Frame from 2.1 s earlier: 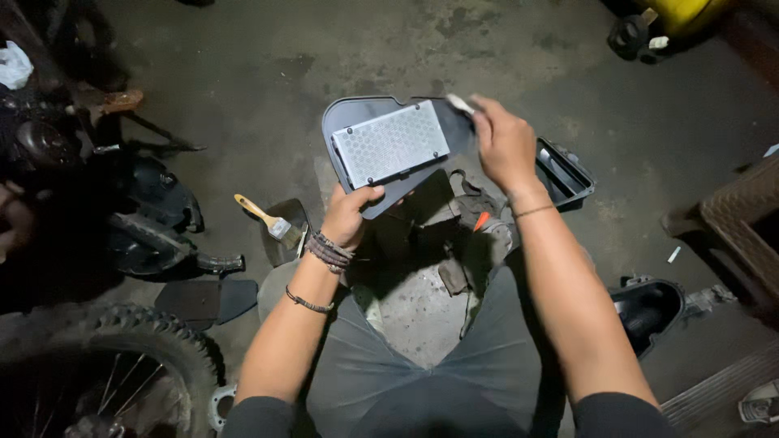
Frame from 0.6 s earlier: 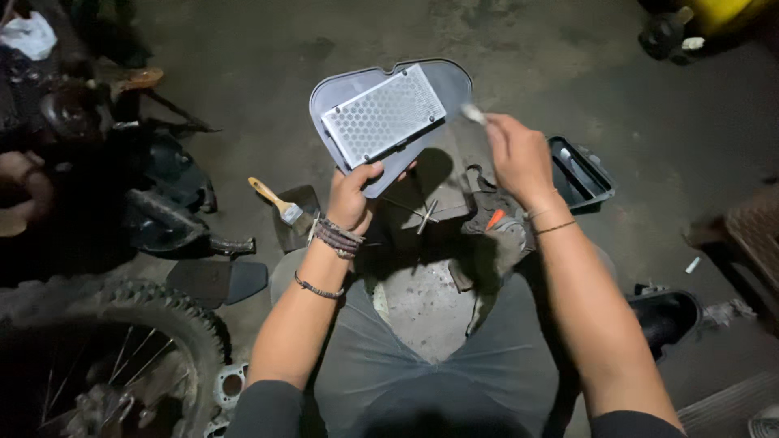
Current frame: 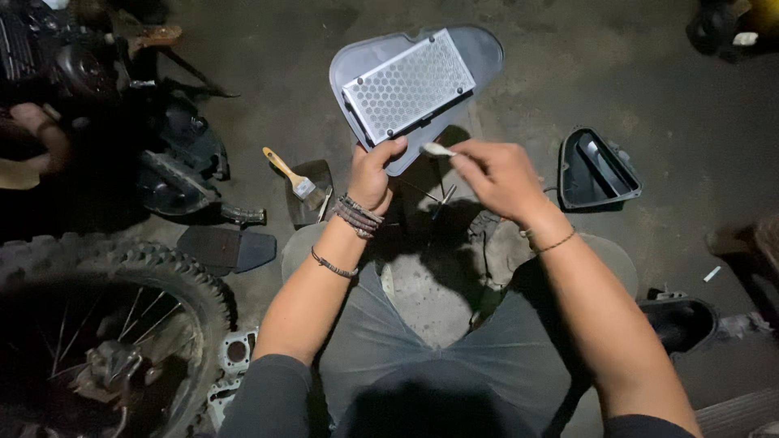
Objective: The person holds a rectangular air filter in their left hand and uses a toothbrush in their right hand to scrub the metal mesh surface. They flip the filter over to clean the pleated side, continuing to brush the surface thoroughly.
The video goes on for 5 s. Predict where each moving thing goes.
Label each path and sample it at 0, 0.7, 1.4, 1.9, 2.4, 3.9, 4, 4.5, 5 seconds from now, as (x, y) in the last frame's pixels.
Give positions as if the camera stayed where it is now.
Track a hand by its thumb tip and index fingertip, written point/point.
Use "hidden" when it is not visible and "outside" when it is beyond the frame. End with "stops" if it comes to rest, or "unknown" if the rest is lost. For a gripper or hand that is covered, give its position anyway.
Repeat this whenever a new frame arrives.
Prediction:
air filter with gray plastic frame: (410, 90) (408, 81) (462, 102) (467, 65) (430, 82) (391, 83) (390, 86) (417, 101) (409, 99)
white and purple toothbrush: (458, 157) (436, 185) (534, 127) (538, 125) (490, 130) (448, 154) (453, 145) (478, 132) (474, 152)
left hand: (399, 137)/(388, 114) (406, 156)/(403, 140) (400, 159)/(436, 102) (391, 129)/(399, 108) (433, 131)/(429, 140) (412, 132)/(407, 140) (407, 126)/(402, 134) (419, 152)/(404, 145) (419, 154)/(405, 140)
right hand: (455, 155)/(446, 154) (430, 191)/(450, 196) (498, 131)/(519, 134) (506, 123)/(528, 122) (495, 127)/(476, 148) (443, 169)/(449, 174) (449, 157)/(454, 165) (474, 140)/(482, 146) (473, 156)/(483, 170)

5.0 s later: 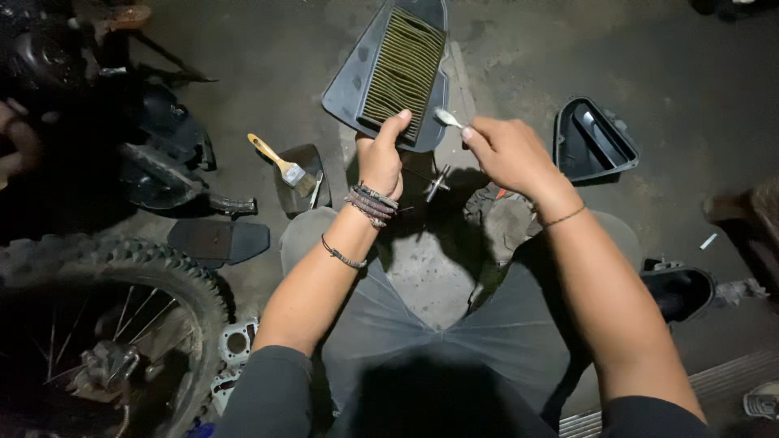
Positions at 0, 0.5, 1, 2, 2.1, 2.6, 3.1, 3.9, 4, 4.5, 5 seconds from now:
air filter with gray plastic frame: (397, 75) (415, 74) (414, 81) (413, 82) (417, 86) (415, 88) (418, 95) (404, 78) (397, 77) (405, 68) (425, 72)
white and purple toothbrush: (467, 130) (508, 99) (511, 100) (506, 106) (488, 113) (518, 101) (491, 121) (463, 134) (460, 139) (475, 133) (457, 162)
left hand: (410, 134)/(395, 120) (423, 119)/(389, 150) (416, 132)/(406, 121) (412, 129)/(402, 114) (419, 130)/(409, 116) (423, 121)/(407, 115) (413, 140)/(406, 130) (417, 134)/(406, 119) (408, 139)/(399, 128) (390, 126)/(393, 133) (410, 130)/(412, 130)
right hand: (466, 134)/(477, 149) (488, 89)/(506, 101) (495, 96)/(502, 102) (497, 108)/(500, 129) (485, 115)/(492, 133) (509, 107)/(512, 120) (486, 122)/(493, 135) (462, 136)/(458, 154) (459, 140)/(457, 157) (470, 132)/(484, 160) (458, 160)/(462, 178)

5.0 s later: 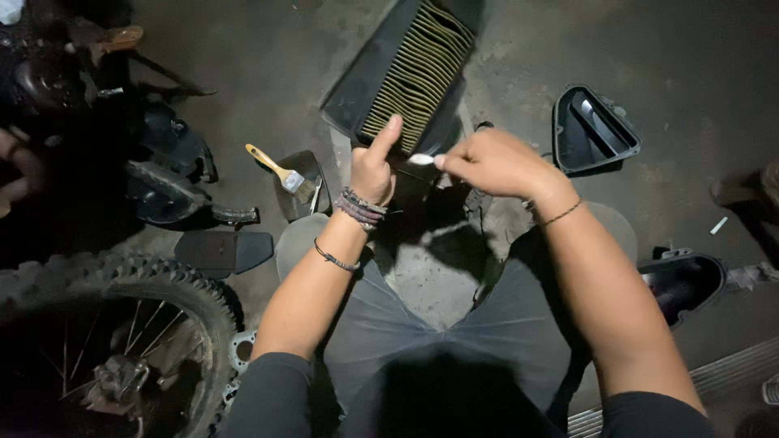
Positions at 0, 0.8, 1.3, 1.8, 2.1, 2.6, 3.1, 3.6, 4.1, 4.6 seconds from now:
air filter with gray plastic frame: (409, 73) (449, 89) (391, 103) (378, 101) (348, 86) (360, 92) (344, 85) (352, 86) (333, 87) (375, 101)
white and purple toothbrush: (446, 162) (538, 75) (525, 78) (476, 121) (451, 168) (453, 148) (439, 154) (438, 156) (426, 166) (480, 89)
left hand: (398, 132)/(401, 132) (393, 180)/(426, 137) (416, 149)/(420, 141) (408, 151)/(400, 154) (404, 142)/(396, 147) (401, 132)/(390, 140) (391, 121)/(382, 135) (390, 131)/(373, 124) (378, 132)/(374, 111) (405, 169)/(421, 152)
right hand: (446, 160)/(451, 177) (510, 89)/(511, 92) (527, 73)/(503, 100) (472, 125)/(487, 144) (447, 170)/(458, 184) (451, 148)/(461, 177) (435, 159)/(445, 174) (436, 159)/(441, 177) (424, 167)/(434, 187) (463, 96)/(479, 116)

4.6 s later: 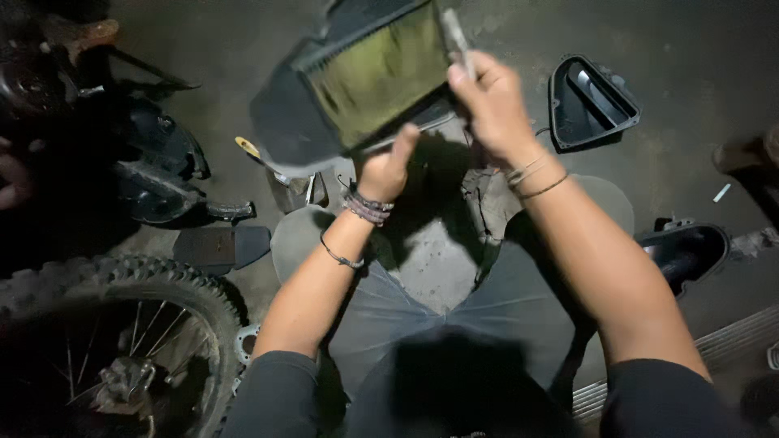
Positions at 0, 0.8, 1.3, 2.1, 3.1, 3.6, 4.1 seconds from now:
air filter with gray plastic frame: (360, 83) (352, 73) (351, 74) (350, 70) (348, 68) (332, 69) (342, 71)
white and purple toothbrush: (467, 63) (469, 82) (458, 103) (457, 101) (462, 88) (482, 62) (457, 94)
left hand: (397, 153)/(412, 134) (377, 136)/(376, 113) (366, 138)/(373, 113) (365, 134)/(367, 109) (368, 117)/(362, 95) (345, 103)/(353, 100) (350, 100)/(352, 96)
right hand: (449, 71)/(467, 92) (467, 88)/(447, 67) (459, 108)/(441, 98) (454, 108)/(433, 97) (456, 100)/(449, 87) (479, 60)/(478, 76) (452, 93)/(463, 113)

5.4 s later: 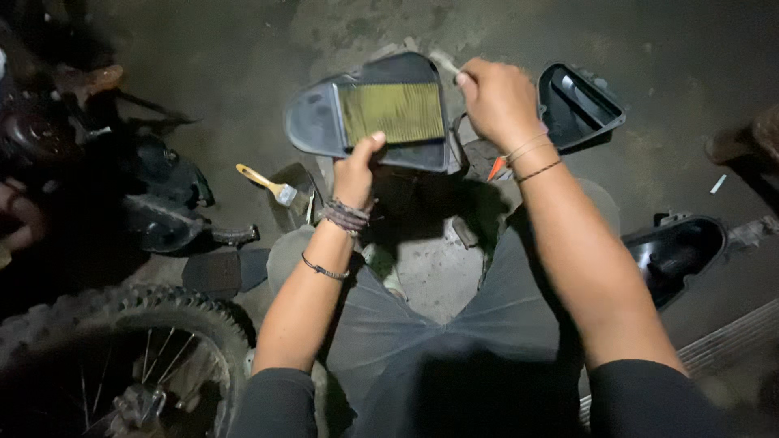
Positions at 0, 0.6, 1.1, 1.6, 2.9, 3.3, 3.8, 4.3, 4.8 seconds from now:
air filter with gray plastic frame: (380, 114) (400, 151) (401, 153) (405, 159) (405, 149) (395, 136) (405, 152) (411, 160) (405, 149)
white and purple toothbrush: (464, 78) (477, 99) (479, 111) (475, 116) (475, 119) (488, 103) (483, 120) (485, 122) (494, 117)
left hand: (379, 138)/(374, 153) (387, 156)/(390, 162) (386, 160)/(381, 173) (390, 169)/(384, 181) (408, 164)/(394, 164) (391, 150)/(383, 163) (402, 162)/(392, 155) (411, 173)/(409, 169) (400, 163)/(392, 158)
right hand: (462, 78)/(467, 83) (447, 105)/(437, 93) (456, 112)/(442, 102) (445, 119)/(436, 103) (447, 116)/(445, 111) (458, 101)/(452, 94) (453, 121)/(460, 125) (449, 119)/(451, 122) (465, 116)/(462, 113)

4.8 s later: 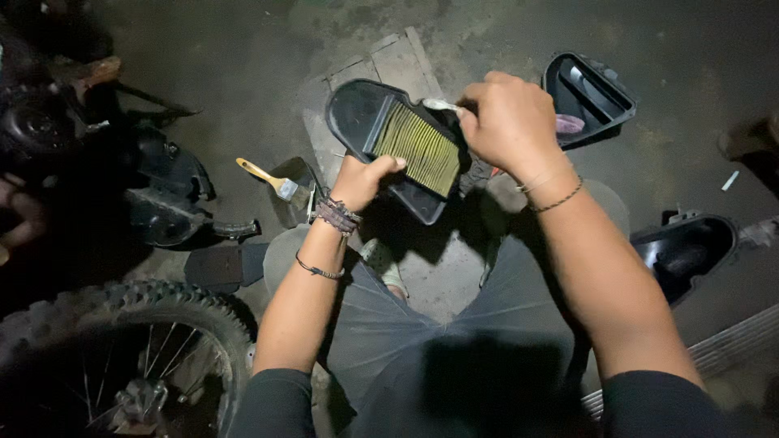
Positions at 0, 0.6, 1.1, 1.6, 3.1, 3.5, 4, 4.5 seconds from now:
air filter with gray plastic frame: (404, 146) (407, 157) (378, 138) (359, 120) (308, 106) (296, 106) (323, 109) (318, 111)
white and purple toothbrush: (497, 114) (483, 107) (486, 107) (479, 121) (423, 133) (398, 156) (408, 165) (418, 162)
left hand: (399, 161)/(391, 155) (383, 162)/(377, 170) (355, 150)/(353, 154) (352, 155)/(363, 141) (314, 131)/(316, 134) (284, 127)/(291, 135) (321, 147)/(327, 147) (316, 152)/(320, 164)
right hand: (466, 112)/(463, 109) (456, 112)/(464, 105) (464, 106)/(468, 99) (466, 125)/(469, 111) (430, 142)/(422, 135) (400, 158)/(392, 156) (409, 167)/(410, 168) (425, 167)/(428, 172)

